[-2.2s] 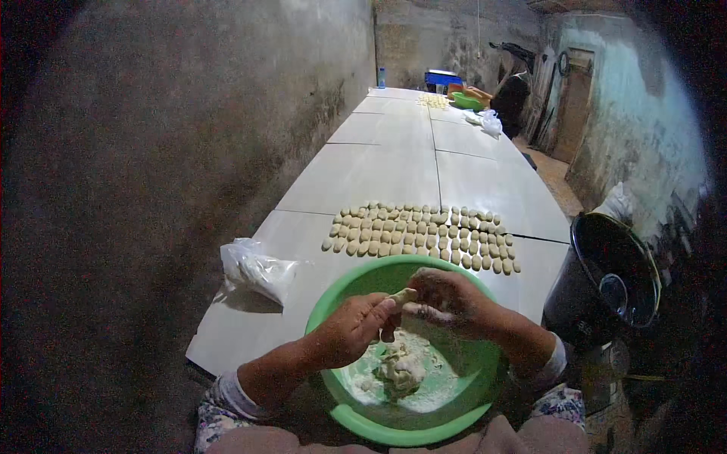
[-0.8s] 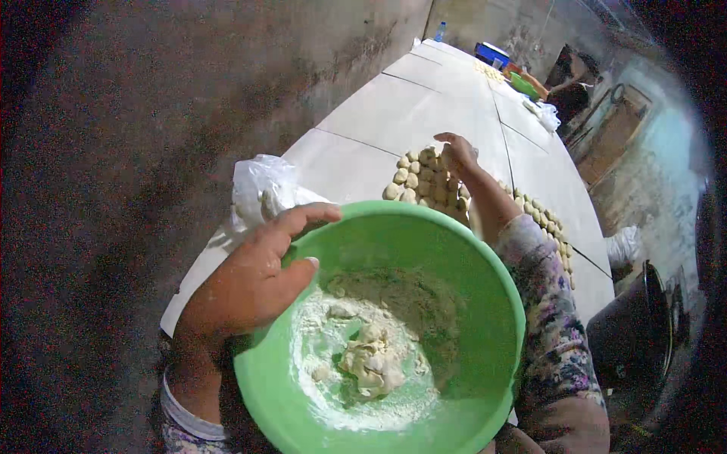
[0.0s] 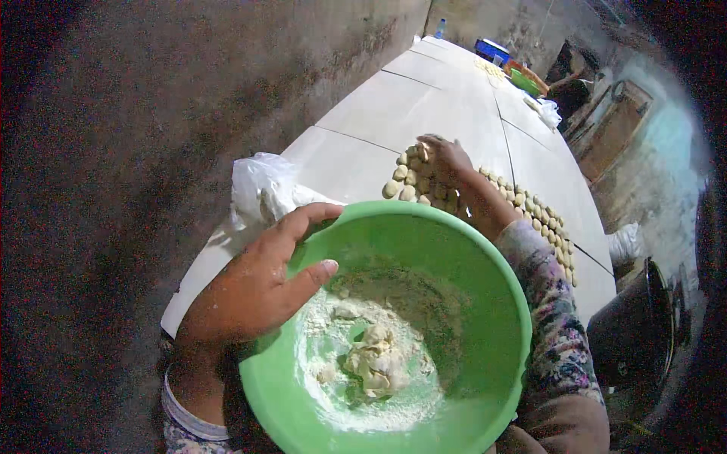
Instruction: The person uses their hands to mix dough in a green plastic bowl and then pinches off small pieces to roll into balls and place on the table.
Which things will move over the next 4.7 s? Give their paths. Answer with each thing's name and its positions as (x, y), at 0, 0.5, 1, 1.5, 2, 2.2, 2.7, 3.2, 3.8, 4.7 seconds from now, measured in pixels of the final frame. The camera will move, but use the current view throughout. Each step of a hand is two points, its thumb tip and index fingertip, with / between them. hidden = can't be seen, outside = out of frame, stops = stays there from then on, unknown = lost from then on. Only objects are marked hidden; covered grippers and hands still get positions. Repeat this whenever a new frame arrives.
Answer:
large lump of dough: (377, 362) (377, 362) (377, 362) (377, 362) (377, 362) (377, 362) (366, 334) (404, 304) (415, 292) (419, 315)
left hand: (323, 267)/(325, 213) (323, 266)/(320, 201) (325, 269)/(317, 198) (327, 274)/(316, 198) (330, 276)/(321, 199) (334, 275)/(328, 201) (356, 300)/(366, 241) (393, 330)/(396, 287) (424, 339)/(435, 307) (477, 389)/(508, 346)
right hand: (421, 156)/(414, 143) (432, 151)/(422, 130) (422, 150)/(412, 138) (433, 142)/(434, 133) (431, 160)/(426, 121) (437, 161)/(435, 131) (398, 380)/(361, 347) (428, 375)/(418, 352) (444, 358)/(431, 327) (489, 374)/(465, 361)

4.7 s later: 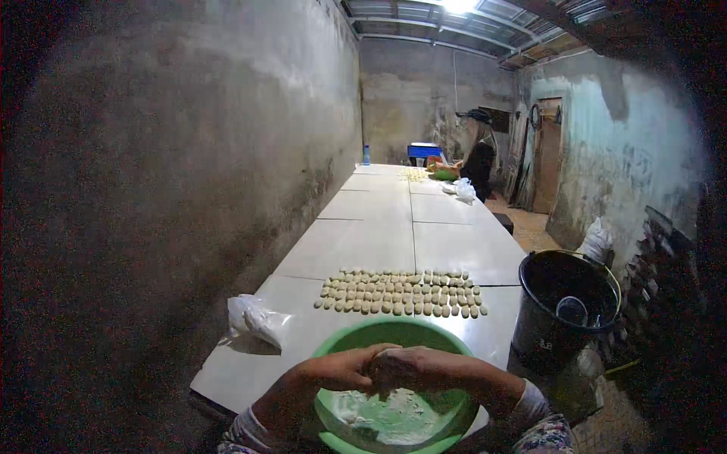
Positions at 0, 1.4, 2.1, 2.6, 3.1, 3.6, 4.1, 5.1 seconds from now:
large lump of dough: (381, 379) (402, 376) (394, 385) (387, 388) (378, 392) (381, 384) (364, 395) (364, 395)
left hand: (383, 382)/(403, 357) (387, 386)/(393, 360) (392, 407)/(397, 385) (386, 392)/(391, 388) (388, 376)/(376, 385) (381, 379)/(380, 376) (381, 369)/(384, 363) (376, 349)/(373, 355)
right hand: (388, 372)/(375, 371) (421, 367)/(409, 361) (416, 387)/(399, 375) (407, 380)/(398, 373) (411, 375)/(412, 364) (405, 358)/(398, 358) (389, 363)/(384, 345) (385, 343)/(380, 342)

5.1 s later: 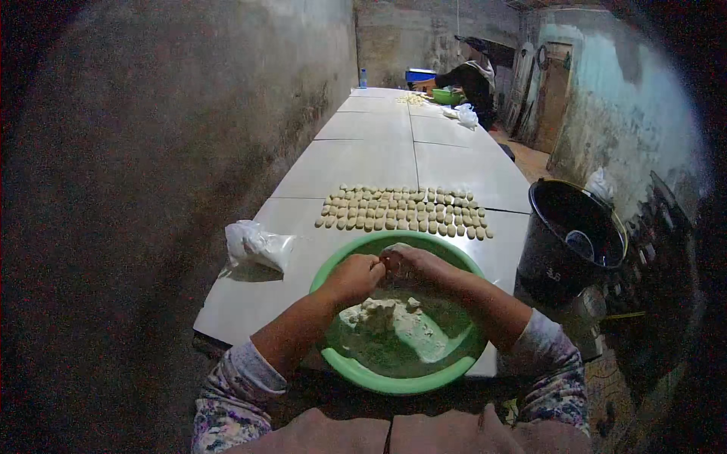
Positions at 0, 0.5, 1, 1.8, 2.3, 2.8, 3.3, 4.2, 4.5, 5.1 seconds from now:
left hand: (380, 267)/(377, 275) (384, 266)/(379, 271) (383, 261)/(380, 264) (376, 265)/(374, 273) (386, 273)/(391, 272) (393, 258)/(395, 266) (385, 267)/(391, 260) (381, 265)/(391, 268) (390, 252)/(395, 260) (378, 266)/(389, 268)
right hand: (390, 260)/(384, 259) (396, 265)/(391, 258) (394, 260)/(388, 257) (398, 259)/(391, 251) (390, 272)/(392, 260) (394, 256)/(394, 251) (392, 245)/(378, 248) (395, 267)/(387, 243) (399, 252)/(399, 248) (394, 247)/(389, 246)

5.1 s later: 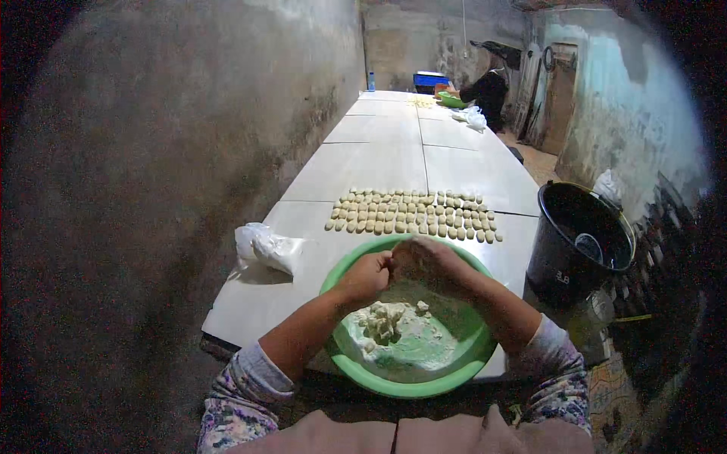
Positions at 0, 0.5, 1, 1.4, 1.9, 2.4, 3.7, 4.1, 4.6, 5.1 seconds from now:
small pinch of dough: hidden hidden (399, 282) (395, 273) (390, 269) (390, 260) (410, 274) hidden hidden hidden
left hand: (388, 269)/(399, 270) (402, 253)/(412, 258) (400, 269)/(394, 282) (394, 265)/(388, 275) (388, 270)/(388, 273) (394, 260)/(389, 274) (398, 210)/(402, 207) (393, 196)/(403, 197) (404, 207)/(406, 204) (405, 215)/(417, 221)
right hand: (404, 250)/(399, 249) (410, 250)/(409, 248) (424, 253)/(425, 252) (402, 297)/(395, 289) (408, 259)/(404, 254) (401, 262)/(399, 258) (411, 271)/(393, 266) (409, 276)/(398, 272) (404, 270)/(414, 273) (406, 274)/(400, 263)

